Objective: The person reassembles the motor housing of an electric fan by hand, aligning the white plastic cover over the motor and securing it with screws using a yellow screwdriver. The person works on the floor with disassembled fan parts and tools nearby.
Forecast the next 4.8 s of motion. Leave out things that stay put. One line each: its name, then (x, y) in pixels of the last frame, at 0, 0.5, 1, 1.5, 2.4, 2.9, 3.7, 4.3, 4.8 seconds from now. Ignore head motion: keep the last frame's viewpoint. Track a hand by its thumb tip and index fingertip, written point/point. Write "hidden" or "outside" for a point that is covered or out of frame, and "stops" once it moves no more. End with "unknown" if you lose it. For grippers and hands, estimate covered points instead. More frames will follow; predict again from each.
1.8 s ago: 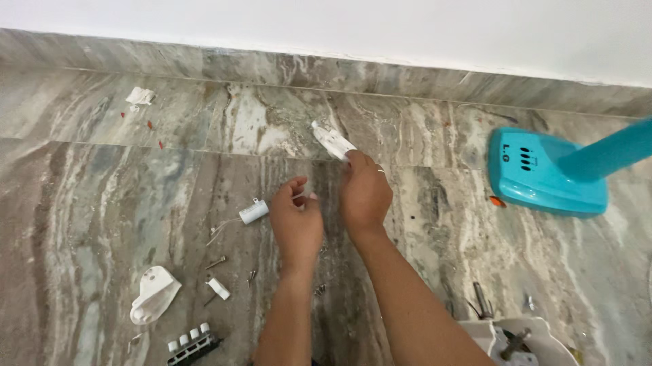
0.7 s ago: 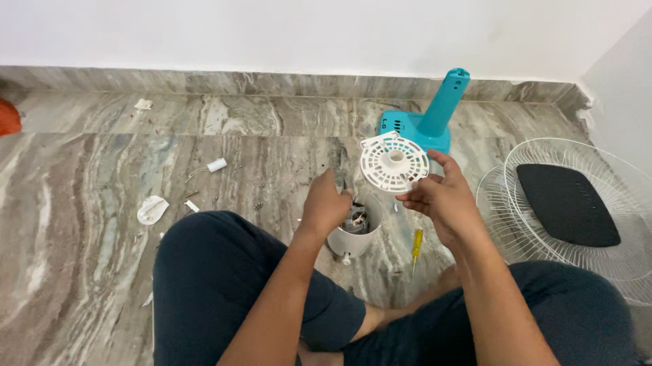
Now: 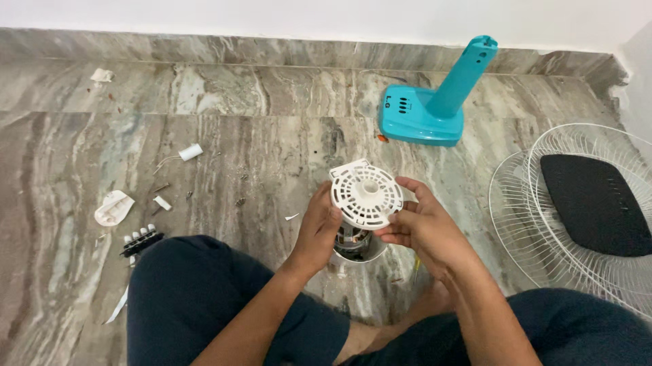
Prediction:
white slotted plastic motor cover: (366, 194) (338, 187) (349, 199) (350, 208) (356, 223) (354, 231) (352, 225) stops
fan motor in white housing: (356, 241) (356, 241) (356, 241) (356, 241) (356, 241) (356, 241) (357, 260) stops
left hand: (340, 207)/(342, 185) (310, 189)/(330, 193) (320, 196)/(335, 195) (323, 208)/(338, 206) (332, 226)/(334, 192) (332, 225)/(332, 195) (337, 220)/(335, 189) (342, 216)/(337, 175) (343, 225)/(343, 189)
right hand: (392, 216)/(396, 182) (387, 217)/(382, 191) (351, 222)/(355, 197) (369, 216)/(358, 203) (384, 222)/(378, 189) (384, 229)/(371, 206) (358, 219)/(360, 212) (363, 218)/(365, 211) (365, 215)/(368, 211)

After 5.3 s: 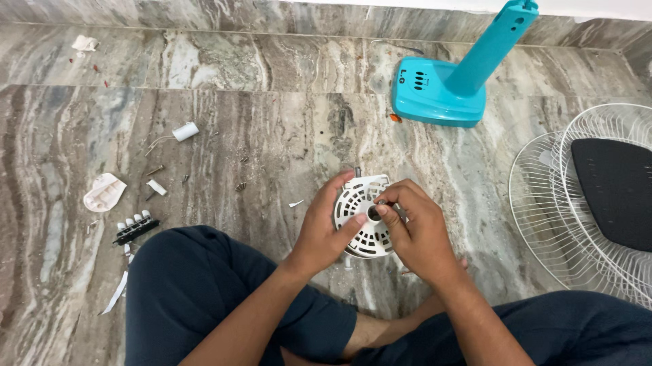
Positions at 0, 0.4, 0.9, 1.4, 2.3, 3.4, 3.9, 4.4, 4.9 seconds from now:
white slotted plastic motor cover: (366, 216) (369, 214) (374, 208) (376, 200) stops
fan motor in white housing: (365, 250) (353, 243) (363, 238) (365, 232) stops
left hand: (364, 216)/(350, 171) (361, 266)/(339, 174) (385, 256)/(337, 182) (385, 244)/(348, 174) (380, 243)/(362, 197) (358, 214)/(357, 183) (356, 214)/(357, 181) (356, 221)/(365, 192) (356, 219)/(359, 185)
right hand: (378, 206)/(384, 202) (383, 201)/(388, 199) (391, 194)/(394, 193) (393, 187)/(396, 186) (387, 186)/(385, 182) (391, 188)/(386, 181) (419, 195)/(402, 192) (408, 200)/(393, 190) (399, 204)/(394, 190)

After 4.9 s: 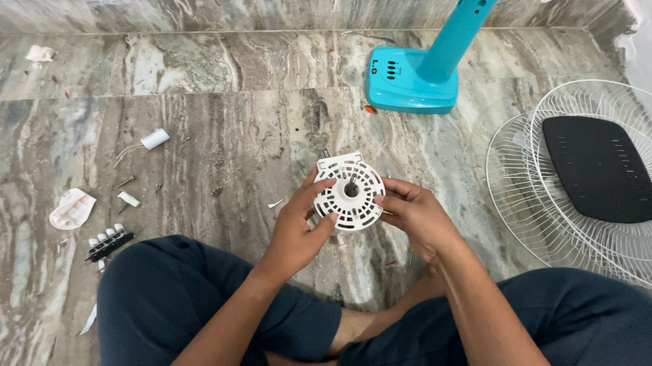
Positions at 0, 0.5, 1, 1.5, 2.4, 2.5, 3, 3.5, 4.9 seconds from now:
white slotted plastic motor cover: (348, 193) (344, 195) (344, 197) (342, 195) (347, 197) (349, 197) (348, 205) (348, 210) (355, 204)
left hand: (333, 215)/(334, 180) (326, 205)/(329, 184) (330, 210)/(328, 183) (329, 217)/(326, 186) (332, 216)/(320, 171) (333, 216)/(318, 168) (327, 183)/(322, 173) (332, 183)/(326, 174) (339, 170)/(338, 163)
right hand: (376, 197)/(371, 183) (375, 204)/(370, 187) (370, 205)/(366, 186) (364, 213)/(365, 182) (358, 202)/(371, 186) (369, 186)/(366, 182) (364, 179)/(360, 168) (363, 176)/(358, 172) (366, 172)/(366, 169)

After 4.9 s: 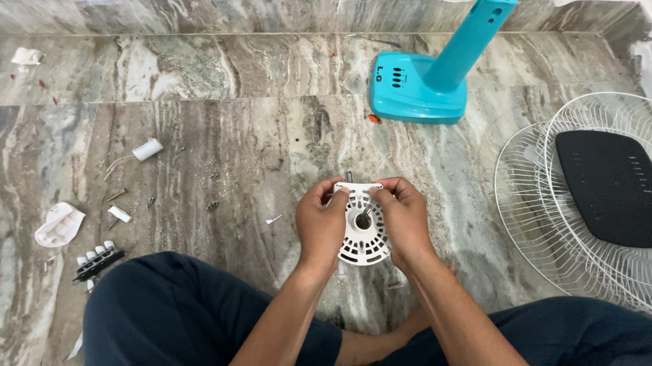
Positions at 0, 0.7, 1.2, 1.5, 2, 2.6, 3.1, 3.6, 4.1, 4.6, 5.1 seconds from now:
white slotted plastic motor cover: (361, 225) (359, 224) (358, 225) (360, 225) (363, 222) (369, 235) (364, 238) (358, 234) (356, 230) (348, 214) (344, 212)
fan motor in white housing: (350, 260) (350, 260) (350, 260) (350, 260) (350, 260) (357, 267) (362, 272) (359, 263) (356, 256) (347, 245) (345, 242)
left hand: (344, 189)/(343, 180) (336, 189)/(335, 180) (346, 200)/(331, 184) (346, 201)/(326, 185) (339, 206)/(334, 177) (351, 235)/(332, 195) (361, 253)/(354, 212) (367, 258)/(338, 220) (358, 243)/(345, 207) (350, 231)/(341, 196) (347, 234)/(336, 198)
right hand: (373, 191)/(373, 186) (368, 196)/(365, 188) (370, 193)/(366, 192) (368, 189)/(366, 189) (424, 176)/(412, 165) (382, 230)/(384, 202) (367, 233)/(365, 218) (371, 218)/(365, 212) (368, 209)/(359, 205) (353, 207)/(348, 200) (360, 210)/(358, 193)

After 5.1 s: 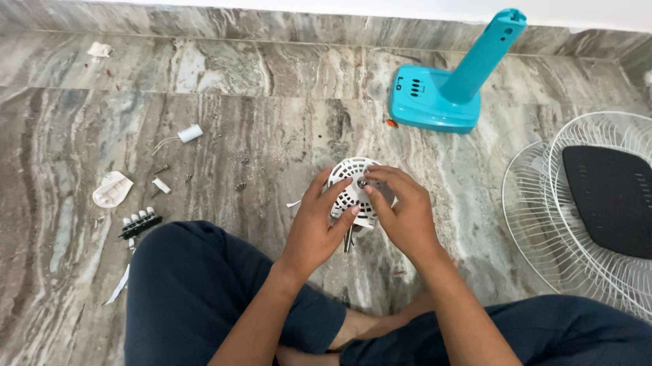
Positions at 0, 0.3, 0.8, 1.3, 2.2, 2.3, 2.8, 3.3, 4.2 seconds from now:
fan motor in white housing: (354, 221) (349, 216) (349, 216) (349, 216) (349, 216) (349, 216) (352, 217) (352, 216) (350, 208)
left hand: (356, 209)/(350, 180) (326, 199)/(322, 173) (276, 178)/(274, 167) (281, 174)/(282, 165) (310, 213)/(306, 178) (324, 235)/(325, 179) (342, 246)/(349, 185) (349, 246)/(349, 188) (317, 209)/(326, 166)
right hand: (369, 189)/(368, 175) (381, 185)/(378, 175) (368, 194)/(364, 186) (303, 217)/(297, 204) (403, 195)/(408, 169) (382, 217)/(394, 174) (358, 245)/(379, 172) (357, 239)/(378, 172) (390, 198)/(391, 161)

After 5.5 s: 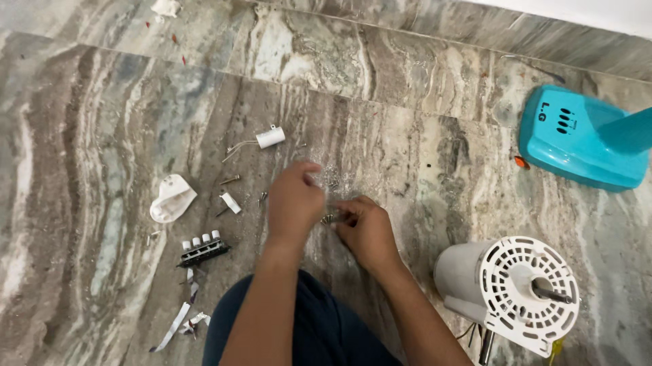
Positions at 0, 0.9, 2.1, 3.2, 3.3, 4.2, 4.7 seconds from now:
white slotted plastic motor cover: (530, 292) (530, 292) (522, 264) (507, 269) (504, 268) (504, 275) (503, 273)
fan motor in white housing: (477, 285) (477, 285) hidden (489, 296) (494, 292) (492, 289) (491, 287)
small metal screw: (329, 219) (390, 271) (520, 253) hidden hidden (524, 261) (528, 260)
left hand: (308, 184)/(316, 168) (368, 181)/(366, 163) (517, 262)/(516, 255) (498, 242)/(488, 231) (497, 243)/(482, 232) (496, 259)/(488, 250) (498, 263)/(491, 254)
right hand: (334, 228)/(333, 207) (398, 278)/(396, 266) (519, 260)/(524, 259) (506, 262)/(500, 273) (513, 259)/(500, 268) (507, 259)/(508, 267) (509, 258)/(511, 263)

